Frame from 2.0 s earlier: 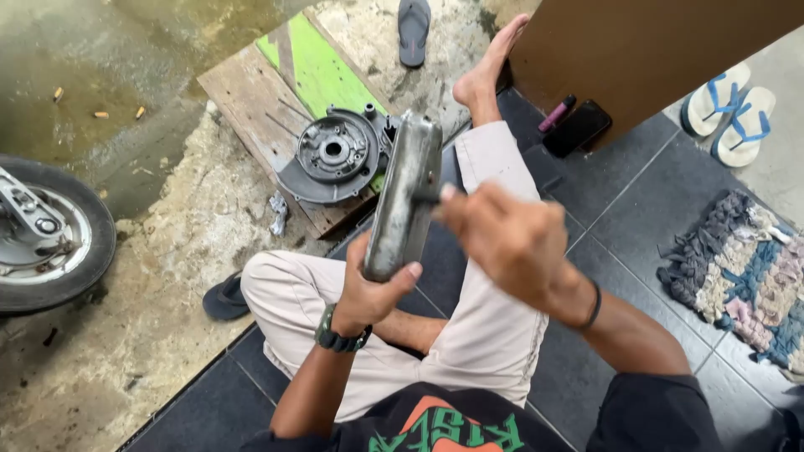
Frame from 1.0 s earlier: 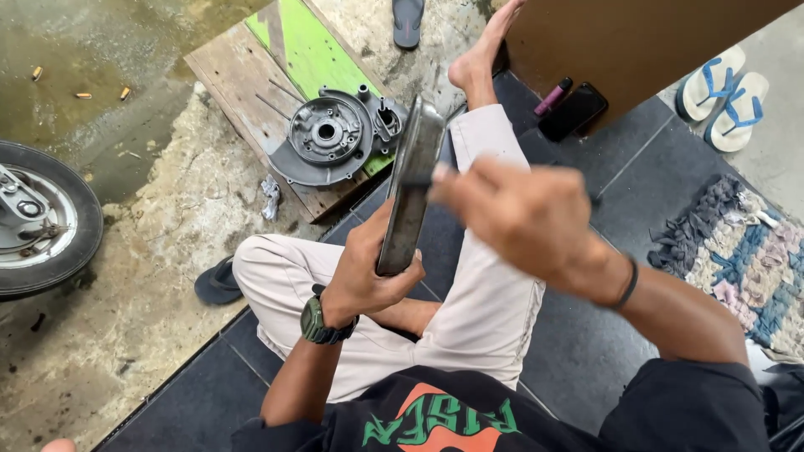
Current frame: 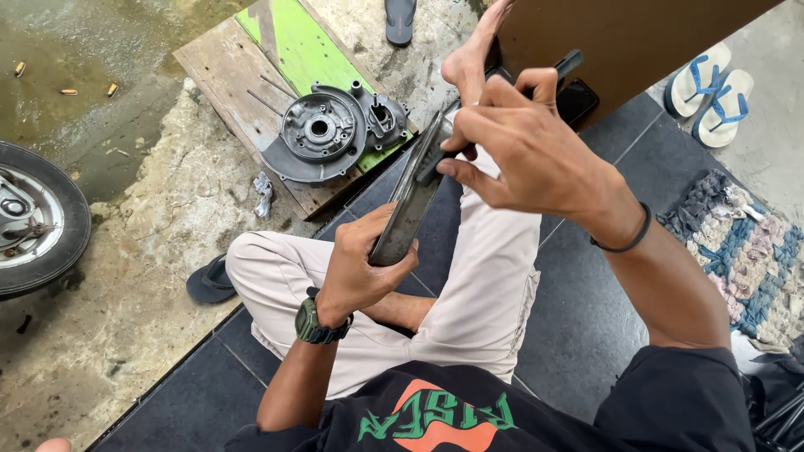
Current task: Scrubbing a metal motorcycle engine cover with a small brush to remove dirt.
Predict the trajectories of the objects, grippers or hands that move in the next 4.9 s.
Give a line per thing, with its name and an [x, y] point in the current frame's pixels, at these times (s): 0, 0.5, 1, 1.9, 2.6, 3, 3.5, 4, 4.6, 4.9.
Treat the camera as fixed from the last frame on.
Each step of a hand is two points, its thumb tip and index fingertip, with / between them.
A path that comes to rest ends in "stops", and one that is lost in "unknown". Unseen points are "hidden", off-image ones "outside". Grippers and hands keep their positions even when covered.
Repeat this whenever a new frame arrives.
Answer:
metal engine cover: [412, 186] [416, 190] [414, 194] [414, 198] [407, 196] [409, 196] [403, 193] [401, 203] [395, 200] [396, 198]
small black brush: [498, 118] [505, 113] [503, 119] [508, 114] [472, 184] [503, 117] [494, 127] [470, 188] [473, 154] [483, 139]
left hand: [412, 255]/[407, 242] [417, 256]/[413, 240] [415, 260]/[410, 241] [415, 260]/[409, 244] [413, 260]/[422, 226] [410, 258]/[408, 237] [404, 257]/[404, 233] [406, 263]/[408, 237] [404, 260]/[400, 241] [406, 257]/[399, 242]
right hand: [439, 163]/[459, 151] [428, 161]/[451, 141] [430, 176]/[454, 151] [434, 167]/[468, 145] [416, 219]/[440, 204] [440, 156]/[466, 141] [426, 181]/[444, 158] [403, 230]/[434, 210] [388, 205]/[435, 173] [409, 171]/[442, 165]

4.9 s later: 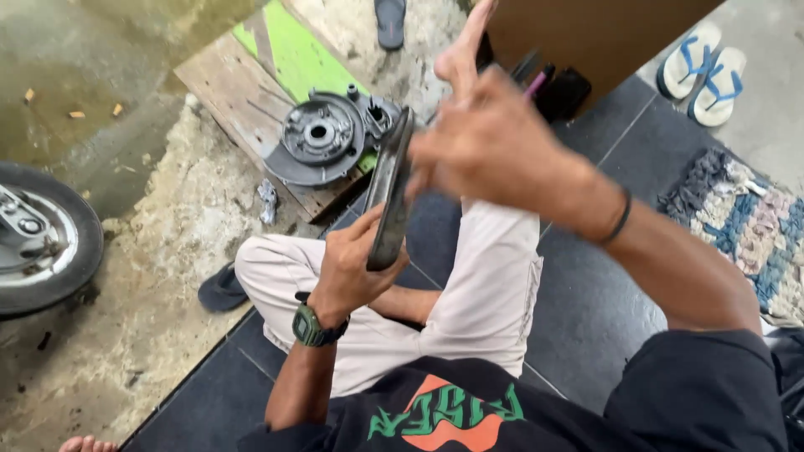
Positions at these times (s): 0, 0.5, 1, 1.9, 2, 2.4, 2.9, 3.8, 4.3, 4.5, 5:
metal engine cover: [391, 190] [398, 192] [395, 186] [387, 174] [384, 172] [387, 174] [367, 166] [360, 168] [354, 172] [359, 171] [367, 173]
small black brush: [471, 126] [461, 181] [483, 148] [477, 181] [489, 164] [463, 153] [425, 218] [424, 210] [414, 228] [409, 229] [435, 201]
left hand: [403, 247]/[396, 232] [402, 245]/[400, 234] [401, 236]/[406, 217] [398, 226]/[394, 206] [395, 224]/[391, 196] [402, 229]/[398, 203] [391, 235]/[380, 211] [378, 227]/[361, 212] [308, 215]/[334, 199] [316, 212]/[345, 204] [353, 231]/[373, 234]
right hand: [401, 161]/[432, 153] [392, 224]/[418, 213] [419, 153]/[445, 159] [444, 184]/[458, 177] [468, 163]/[475, 158] [440, 153]/[441, 137] [395, 214]/[391, 218] [407, 205]/[400, 205] [396, 228]/[389, 227] [392, 224]/[378, 226] [409, 194]/[405, 188]

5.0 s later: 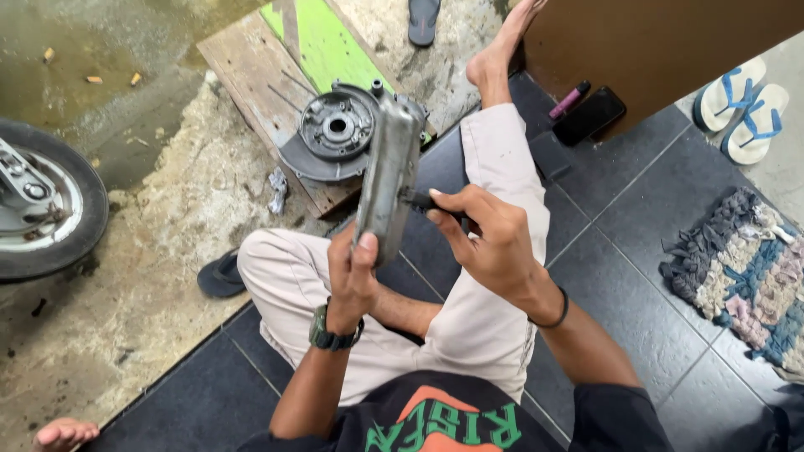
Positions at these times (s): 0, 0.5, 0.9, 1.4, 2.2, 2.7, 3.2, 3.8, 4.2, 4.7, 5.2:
metal engine cover: [388, 178] [392, 184] [403, 187] [419, 198] [435, 205] [426, 202] [437, 211] [442, 202] [402, 184] [409, 182] [417, 172]
small black brush: [459, 216] [465, 231] [469, 229] [493, 212] [524, 194] [494, 246] [556, 153] [529, 166] [486, 219] [460, 216] [457, 207]
left hand: [369, 237]/[389, 242] [411, 243]/[405, 227] [409, 244]/[406, 236] [421, 245]/[417, 249] [432, 260]/[436, 256] [427, 259]/[422, 257] [430, 269]/[425, 269] [365, 228]/[371, 170] [349, 193]/[396, 160] [388, 152]/[403, 168] [358, 226]/[400, 182]
right hand: [432, 206]/[428, 200] [424, 226]/[429, 227] [425, 223]/[433, 226] [453, 204]/[444, 202] [486, 183]/[481, 187] [456, 243]/[444, 245] [523, 153]/[529, 127] [516, 167]/[519, 171] [477, 196]/[479, 212] [432, 219]/[431, 210] [429, 189]/[429, 189]

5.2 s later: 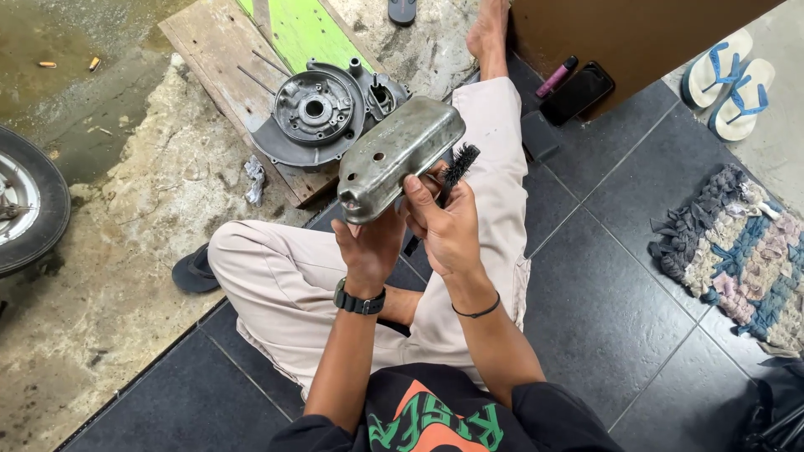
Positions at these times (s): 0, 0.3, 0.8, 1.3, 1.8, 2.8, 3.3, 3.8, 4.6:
metal engine cover: [400, 158] [395, 162] [403, 167] [406, 163] [395, 160] [379, 170] [378, 168] [387, 166] [387, 169]
small black brush: [441, 195] [432, 203] [439, 206] [431, 200] [460, 193] [443, 180] [438, 184] [413, 221] [434, 217]
left hand: [339, 216]/[381, 170] [309, 189]/[359, 128] [311, 221]/[370, 139] [328, 183]/[371, 161] [314, 185]/[361, 166] [309, 197]/[345, 176] [323, 199]/[345, 179] [335, 210]/[350, 194] [337, 209]/[352, 190]
right hand: [412, 176]/[412, 176] [396, 184]/[403, 200] [402, 183]/[421, 212] [397, 183]/[414, 212] [453, 194]/[438, 184] [449, 196]/[450, 162] [443, 194]/[445, 194] [418, 229]/[420, 231] [432, 211]/[430, 222]

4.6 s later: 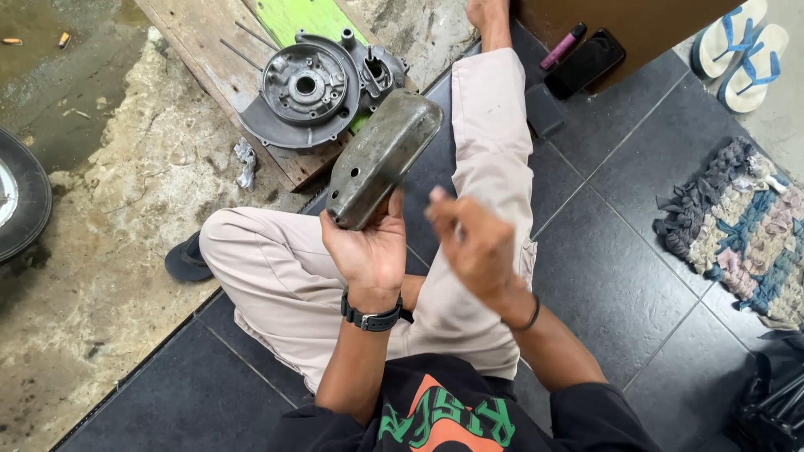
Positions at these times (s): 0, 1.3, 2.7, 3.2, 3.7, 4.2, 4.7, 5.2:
small black brush: [433, 208] [414, 220] [438, 219] [463, 166] [407, 229] [457, 186] [438, 235] [460, 211]
left hand: [332, 201]/[347, 180] [332, 203]/[347, 188] [319, 206]/[340, 186] [322, 208]/[343, 188] [317, 209]/[335, 195] [322, 212]/[346, 193] stops
right hand: [432, 202]/[430, 213] [423, 230]/[425, 236] [439, 212]/[433, 212] [462, 177]/[470, 177] [417, 235]/[418, 244] [463, 189]/[466, 202] [432, 233]/[432, 248] [455, 203]/[460, 216]

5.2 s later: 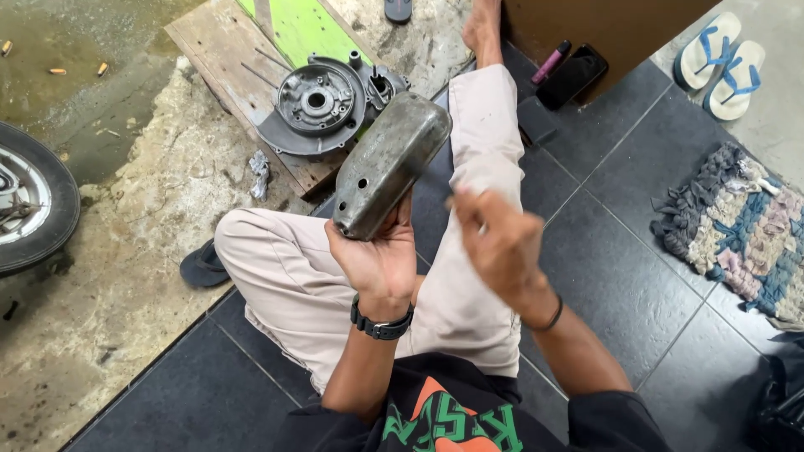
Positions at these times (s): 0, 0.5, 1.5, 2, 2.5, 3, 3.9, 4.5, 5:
small black brush: [457, 201] [460, 168] [504, 125] [450, 186] [481, 149] [472, 157] [465, 176] [466, 170] [455, 191]
right hand: [452, 193]/[458, 206] [469, 175]/[469, 195] [507, 124]/[503, 118] [416, 202]/[455, 185] [450, 151]/[491, 142] [443, 162]/[485, 160] [429, 188]/[466, 171] [434, 179]/[475, 165] [418, 205]/[454, 185]

